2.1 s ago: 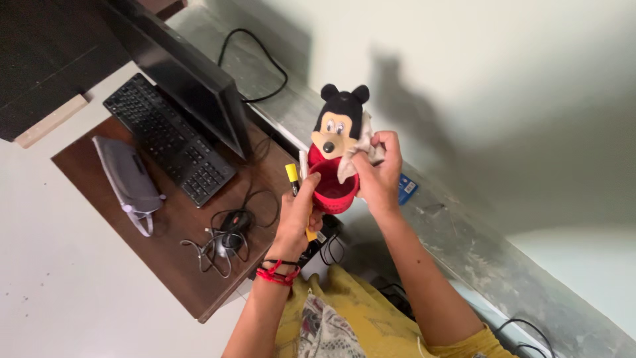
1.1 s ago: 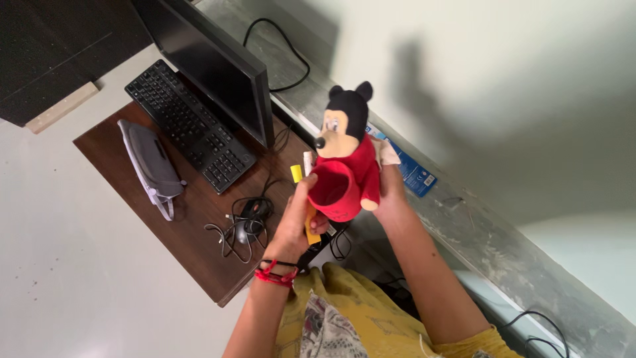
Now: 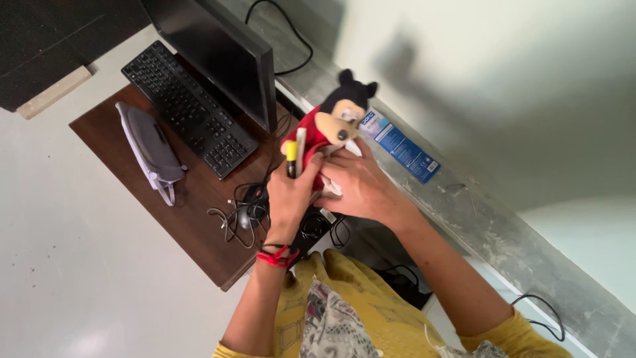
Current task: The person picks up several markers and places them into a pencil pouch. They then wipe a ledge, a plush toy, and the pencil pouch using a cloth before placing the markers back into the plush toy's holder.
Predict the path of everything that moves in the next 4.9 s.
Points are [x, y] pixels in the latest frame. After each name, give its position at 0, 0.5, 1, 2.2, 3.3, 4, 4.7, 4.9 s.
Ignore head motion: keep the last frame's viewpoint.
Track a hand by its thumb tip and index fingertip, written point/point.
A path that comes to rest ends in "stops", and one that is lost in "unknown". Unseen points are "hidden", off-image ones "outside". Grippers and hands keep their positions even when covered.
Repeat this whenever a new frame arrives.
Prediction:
Mickey Mouse plush pen holder: [328, 134] [345, 133] [313, 141] [304, 174] [317, 159] [267, 154] stops
off-white cloth: [338, 167] [332, 182] [353, 150] [341, 228] [352, 203] [343, 194] [319, 189] [283, 157]
black highlighter with yellow cap: [291, 165] [300, 154] [291, 170] [283, 198] [277, 192] [280, 191] [283, 185] [267, 188]
white marker: [300, 149] [311, 142] [297, 155] [288, 188] [282, 183] [282, 182] [283, 164] [260, 168]
flat orange-yellow strip: hidden hidden [314, 202] [299, 236] [298, 218] [304, 213] [307, 204] [297, 202]
left hand: [318, 158]/[304, 168] [331, 152]/[311, 158] [302, 155]/[312, 178] [302, 197]/[301, 205] [299, 189]/[300, 195] [301, 190]/[305, 188] [305, 181]/[308, 176] [289, 178]/[290, 172]
right hand: [322, 203]/[321, 172] [319, 188]/[321, 175] [337, 169]/[341, 145] [324, 194]/[334, 203] [341, 177]/[350, 182] [339, 161]/[344, 166] [316, 165]/[316, 164] [308, 169]/[315, 164]

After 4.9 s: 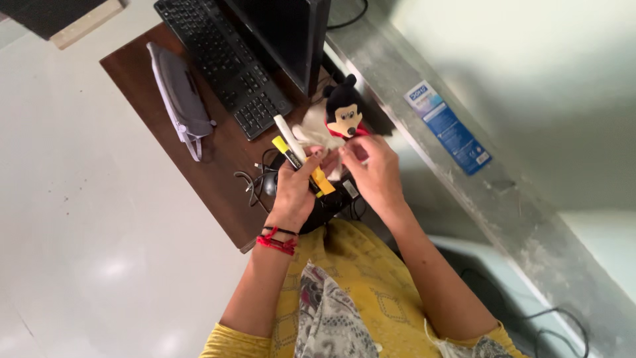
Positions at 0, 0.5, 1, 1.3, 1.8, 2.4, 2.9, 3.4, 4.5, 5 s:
off-white cloth: [316, 131] [283, 121] [274, 119] [266, 122] [289, 133] [272, 140] [286, 143] [298, 147] [285, 143] [284, 152]
black highlighter with yellow cap: [294, 161] [274, 165] [265, 169] [261, 173] [267, 182] [261, 181] [266, 181] stops
white marker: [290, 139] [263, 144] [260, 151] [254, 151] [254, 161] [256, 154] [273, 154] [278, 153] [256, 158] [257, 155]
flat orange-yellow strip: [322, 181] [308, 177] [299, 172] [299, 169] [308, 168] [302, 154] [301, 175] [307, 181] [308, 162] [343, 146]
left hand: [318, 155]/[320, 148] [292, 154]/[296, 150] [290, 154]/[292, 144] [287, 156]/[286, 144] [288, 166]/[287, 154] [282, 163]/[286, 158] [292, 175]/[295, 169] [303, 178]/[303, 179] [290, 168]/[294, 161] [279, 170]/[291, 163]
right hand: [341, 149]/[348, 145] [300, 167]/[303, 176] [295, 181]/[297, 168] [305, 166]/[297, 161] [312, 165]/[308, 158] [301, 158]/[303, 152] [298, 181]/[292, 165] [304, 194]/[292, 176] [312, 169]/[305, 159] [347, 140]/[346, 133]

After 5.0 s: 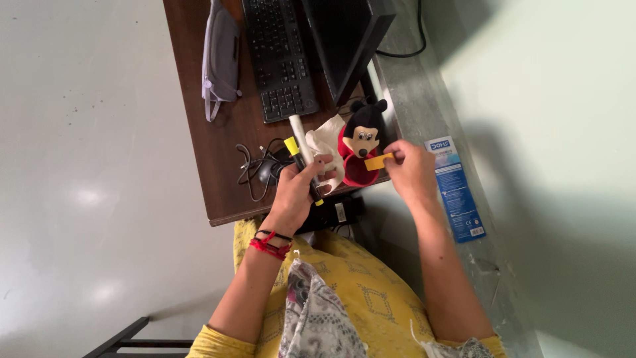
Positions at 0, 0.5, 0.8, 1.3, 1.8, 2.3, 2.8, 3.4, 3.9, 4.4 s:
off-white cloth: [327, 147] [338, 160] [338, 160] [334, 161] [336, 158] [325, 157] stops
black highlighter with yellow cap: [302, 167] [314, 176] [315, 176] [316, 178] [323, 179] [313, 176] [312, 177] [317, 178] [320, 177] [330, 179]
white marker: [301, 141] [327, 155] [328, 156] [331, 161] [357, 164] [371, 169] [377, 170] [376, 167] [372, 166] [374, 161]
left hand: [318, 162]/[329, 160] [333, 180]/[339, 172] [333, 179]/[338, 173] [336, 183]/[339, 176] [344, 190]/[343, 179] [328, 180]/[334, 172] [325, 181]/[332, 174] [329, 182]/[336, 175] [329, 184]/[338, 175] [337, 185]/[334, 172]
right hand: [386, 157]/[386, 150] [377, 165]/[381, 162] [378, 165]/[388, 160] [378, 155]/[381, 155] [363, 155]/[364, 152] [370, 164]/[377, 160] [377, 171]/[383, 163] [376, 166]/[385, 153] [362, 172]/[384, 156] [362, 156]/[369, 158]

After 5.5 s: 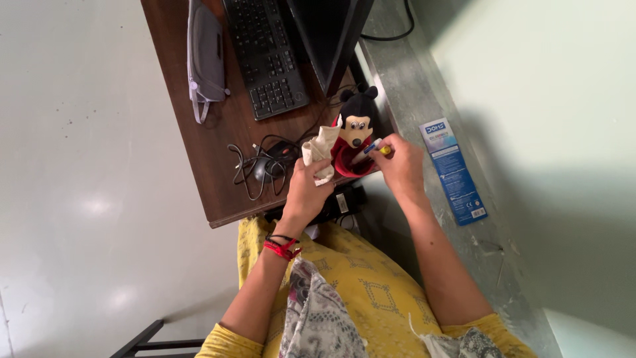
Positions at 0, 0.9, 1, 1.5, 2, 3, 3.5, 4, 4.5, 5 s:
off-white cloth: [320, 151] [326, 149] [332, 145] [415, 150] [485, 158] [487, 157] [486, 158] [484, 159] [479, 161] [474, 160]
left hand: [329, 184]/[329, 158] [334, 179]/[336, 161] [338, 170]/[341, 160] [408, 160]/[424, 144] [473, 166]/[497, 153] [476, 165]/[494, 154] [476, 164]/[492, 153] [474, 164]/[489, 153] [469, 165]/[485, 155] [464, 166]/[479, 154]
right hand: [371, 151]/[379, 149] [375, 163]/[387, 144] [378, 159]/[389, 142] [445, 150]/[447, 148] [522, 206]/[528, 208] [516, 191]/[525, 193] [509, 196]/[517, 201] [506, 201]/[516, 199] [505, 191]/[511, 198] [503, 194]/[508, 193]

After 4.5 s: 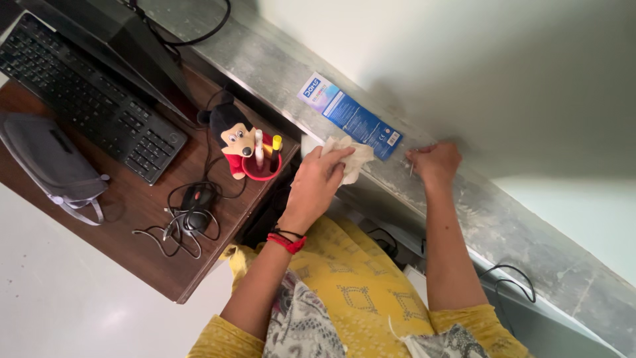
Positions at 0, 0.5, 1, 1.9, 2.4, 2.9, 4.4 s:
off-white cloth: [349, 157] [342, 160] [303, 201] [238, 227] [264, 206] [274, 186] [278, 179]
DOMS paintbrush pack: [350, 116] [350, 116] [350, 116] [350, 116] [350, 116] [350, 116] [296, 151]
left hand: [341, 166]/[351, 149] [335, 169]/[343, 152] [293, 188]/[298, 179] [222, 212]/[225, 201] [245, 193]/[250, 184] [265, 178]/[265, 167] [267, 173]/[269, 161]
right hand: [409, 154]/[417, 157] [410, 156]/[413, 153] [318, 155]/[319, 149] [241, 197]/[241, 194] [292, 153]/[291, 143] [334, 153]/[339, 127] [298, 155]/[297, 146]

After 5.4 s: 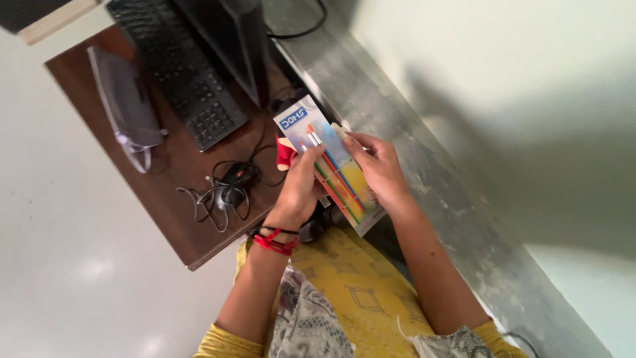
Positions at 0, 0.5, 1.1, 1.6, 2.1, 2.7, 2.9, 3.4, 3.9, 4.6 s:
off-white cloth: [341, 133] [446, 159] [471, 164] [443, 146] [427, 135] [415, 139] [420, 137] [393, 135] [358, 153] [348, 149]
DOMS paintbrush pack: [330, 165] [382, 158] [412, 150] [402, 144] [397, 143] [403, 149] [404, 155] [386, 163] [348, 168] [341, 163]
left hand: [319, 147]/[333, 147] [366, 138]/[384, 140] [396, 131]/[407, 135] [389, 129]/[396, 134] [382, 129]/[388, 131] [385, 134]/[389, 135] [388, 139]/[391, 142] [374, 145]/[376, 145] [335, 147]/[336, 146] [327, 143]/[331, 144]
right hand: [345, 141]/[340, 134] [470, 155]/[473, 150] [472, 160]/[497, 157] [418, 144]/[452, 129] [407, 146]/[411, 119] [414, 140]/[411, 125] [419, 135]/[417, 125] [405, 129]/[400, 139] [377, 148]/[385, 112] [366, 141]/[372, 119]

